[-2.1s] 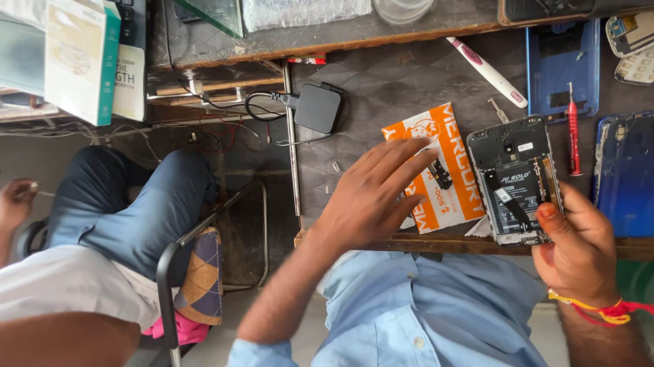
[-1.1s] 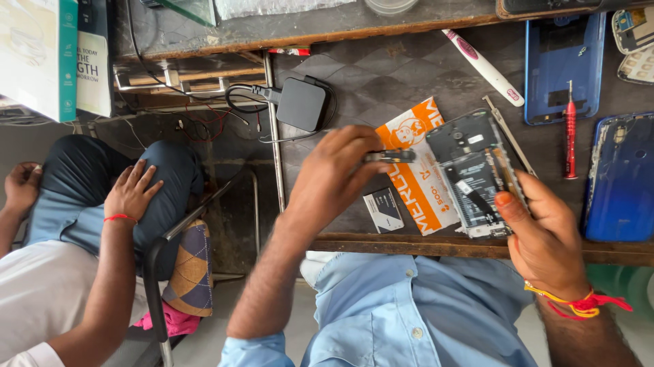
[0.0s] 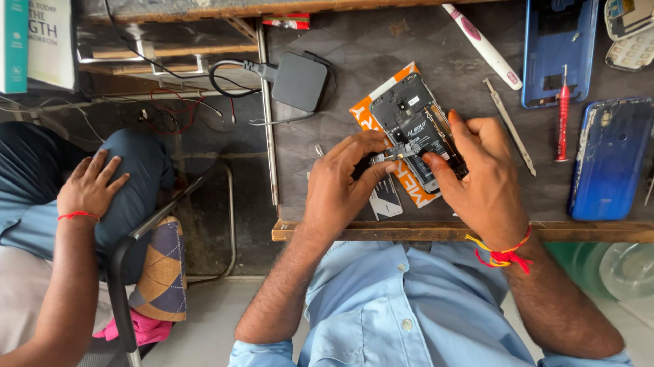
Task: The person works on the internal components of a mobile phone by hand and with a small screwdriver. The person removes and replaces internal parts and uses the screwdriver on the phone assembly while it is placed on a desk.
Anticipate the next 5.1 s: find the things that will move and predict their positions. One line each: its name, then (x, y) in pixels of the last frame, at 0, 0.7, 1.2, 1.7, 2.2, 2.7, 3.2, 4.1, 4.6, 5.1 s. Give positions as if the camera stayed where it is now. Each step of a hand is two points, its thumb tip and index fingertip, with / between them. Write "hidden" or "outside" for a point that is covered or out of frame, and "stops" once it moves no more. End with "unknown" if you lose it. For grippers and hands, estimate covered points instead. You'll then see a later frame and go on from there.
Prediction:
opened black smartphone: (420, 133) (417, 130) (411, 118) stops
small black speaker cover piece: (390, 153) (395, 149) (417, 168) (440, 187) (463, 206) (443, 177) (440, 170) stops
left hand: (394, 167)/(380, 148) (396, 162)/(380, 144) (430, 194)/(418, 173) (435, 196)/(423, 170) (454, 225)/(445, 201) (423, 206)/(416, 177) (427, 193)/(422, 169) (424, 190)/(428, 175) (422, 185)/(425, 171) (417, 190)/(428, 170)
right hand: (432, 157)/(451, 113) (453, 182)/(467, 112) (466, 181)/(471, 163) (459, 178)/(462, 159) (456, 188)/(456, 170) (475, 172)/(475, 152) (460, 166)/(466, 149) (456, 158)/(464, 152) (469, 156)/(467, 147) (462, 162)/(461, 151)

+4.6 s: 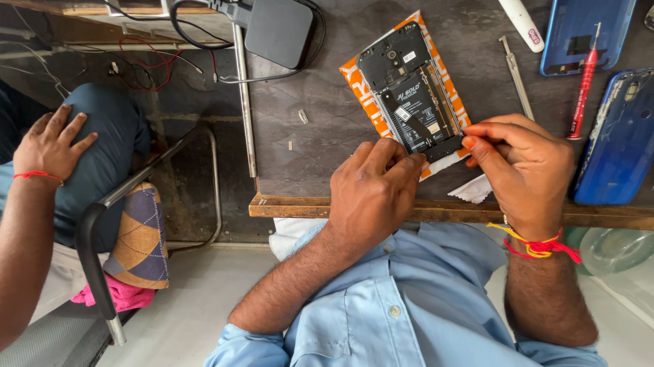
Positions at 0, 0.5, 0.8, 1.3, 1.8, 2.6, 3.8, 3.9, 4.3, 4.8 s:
left hand: (418, 171)/(422, 155) (412, 176)/(426, 154) (414, 173)/(430, 152) (416, 172)/(434, 147) (422, 174)/(447, 142) (420, 175)/(435, 144) (437, 214)/(425, 156) (435, 217)/(424, 158) (434, 192)/(431, 165) (434, 156)/(465, 141)
right hand: (472, 138)/(471, 128) (464, 145)/(465, 133) (464, 141)/(462, 132) (472, 136)/(471, 128) (461, 139)/(466, 129) (451, 140)/(470, 128) (453, 138)/(473, 126) (453, 138)/(473, 126) (454, 142)/(472, 129) (452, 144)/(467, 131)

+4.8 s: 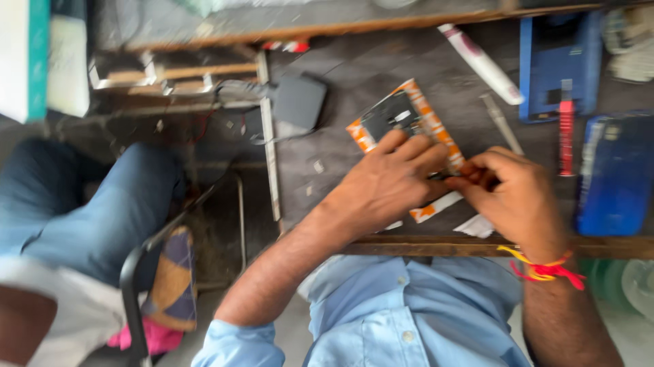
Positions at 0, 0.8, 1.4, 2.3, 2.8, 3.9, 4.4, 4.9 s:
opened black smartphone: (409, 143) (417, 137) (413, 146) (413, 136) stops
red precision screwdriver: (566, 124) (591, 118) (549, 198) (509, 200) (503, 183) (503, 178) (501, 189) (497, 187)
left hand: (431, 195)/(458, 182) (422, 199)/(441, 191) (413, 203)/(436, 192) (424, 192)/(452, 180) (430, 188)/(450, 175) (432, 185)/(443, 177) (436, 188)/(443, 178) (430, 197)/(441, 181)
right hand: (451, 182)/(464, 170) (553, 142)/(578, 137) (533, 213)/(540, 209) (495, 209)/(509, 203) (492, 217)/(507, 207) (492, 216)/(507, 207) (494, 226)/(506, 214) (489, 223)/(501, 212)

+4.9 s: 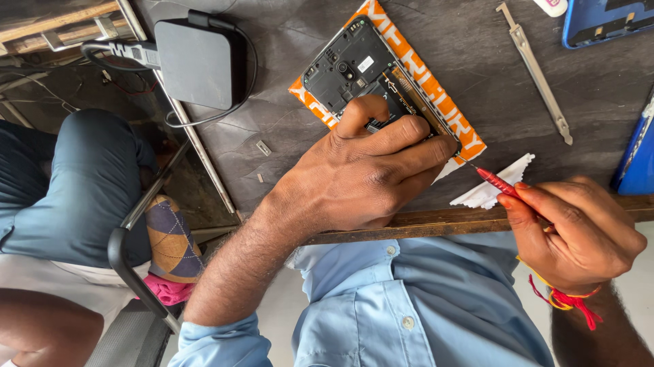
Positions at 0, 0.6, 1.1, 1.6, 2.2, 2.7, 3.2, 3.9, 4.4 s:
red precision screwdriver: (507, 190) (504, 187) (526, 185) (506, 185) (508, 184) (507, 184) (583, 206) (536, 210) (534, 209)
left hand: (415, 184)/(431, 159) (419, 186)/(440, 159) (417, 176)/(444, 153) (420, 178)/(444, 155) (423, 175)/(448, 155) (421, 181)/(456, 157) (427, 183)/(447, 155) (420, 190)/(443, 161) (422, 192)/(440, 166)
right hand: (506, 192)/(525, 180) (508, 189)/(526, 177) (525, 190)/(545, 177) (512, 188)/(526, 173) (514, 187)/(529, 175) (512, 189)/(527, 174) (559, 201)/(584, 188) (538, 225)/(589, 224) (535, 221)/(584, 218)

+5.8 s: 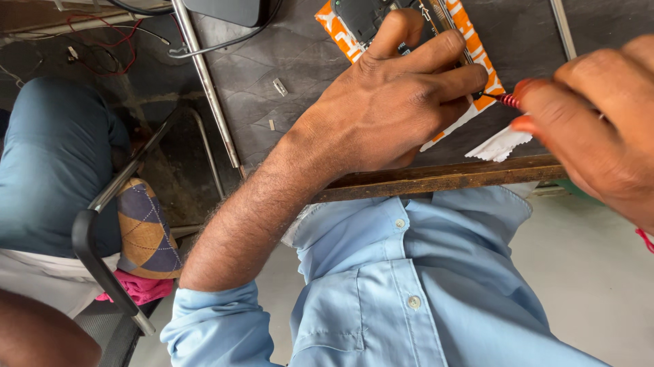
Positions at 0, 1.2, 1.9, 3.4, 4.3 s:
opened black smartphone: (409, 29) (413, 28) (411, 32) (422, 49) (412, 50)
orange and white Mercury packet: (411, 38) (411, 38) (411, 38) (411, 38) (416, 55)
red precision screwdriver: (526, 104) (538, 103) (520, 107) outside (525, 190)
left hand: (452, 108)/(470, 90) (444, 107)/(453, 98) (451, 108)/(457, 92) (428, 133)/(463, 112) (426, 137)/(446, 115)
right hand: (534, 126)/(548, 106) (528, 137)/(550, 111) (530, 120)/(531, 113) outside (516, 188)/(533, 179)

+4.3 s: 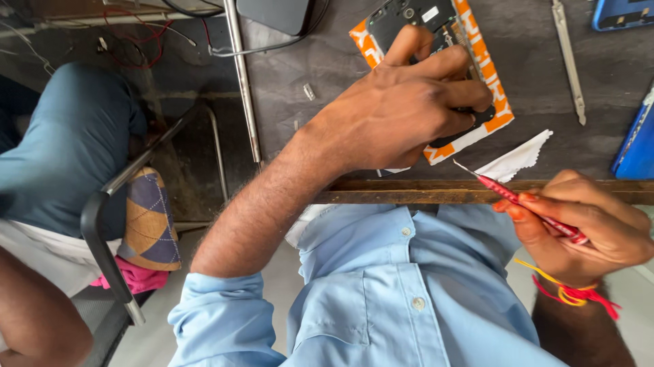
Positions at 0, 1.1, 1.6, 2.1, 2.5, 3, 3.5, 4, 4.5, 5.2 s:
opened black smartphone: (431, 63) (445, 65) (451, 63) (454, 61) (453, 63) hidden hidden hidden hidden hidden
orange and white Mercury packet: (432, 69) (442, 75) (446, 75) (449, 78) (449, 80) (450, 86) stops
red precision screwdriver: (523, 205) (525, 188) (522, 192) (514, 196) (513, 201) (502, 207) (492, 209) (486, 210) (489, 207) (485, 212)
left hand: (435, 145)/(456, 127) (427, 148)/(455, 138) (436, 146)/(451, 132) (448, 150)/(468, 120) (438, 151)/(457, 130) (465, 127)/(487, 102) (465, 127)/(485, 100) (469, 122)/(480, 104) (469, 124)/(488, 100) (473, 106)/(504, 83)
right hand: (515, 203)/(531, 196) (547, 210)/(537, 184) (539, 212)/(530, 186) (512, 209)/(517, 186) (501, 213)/(514, 193) (483, 222)/(506, 203) (473, 231)/(498, 209) (468, 230)/(493, 209) (471, 226)/(495, 205) (463, 237)/(485, 215)

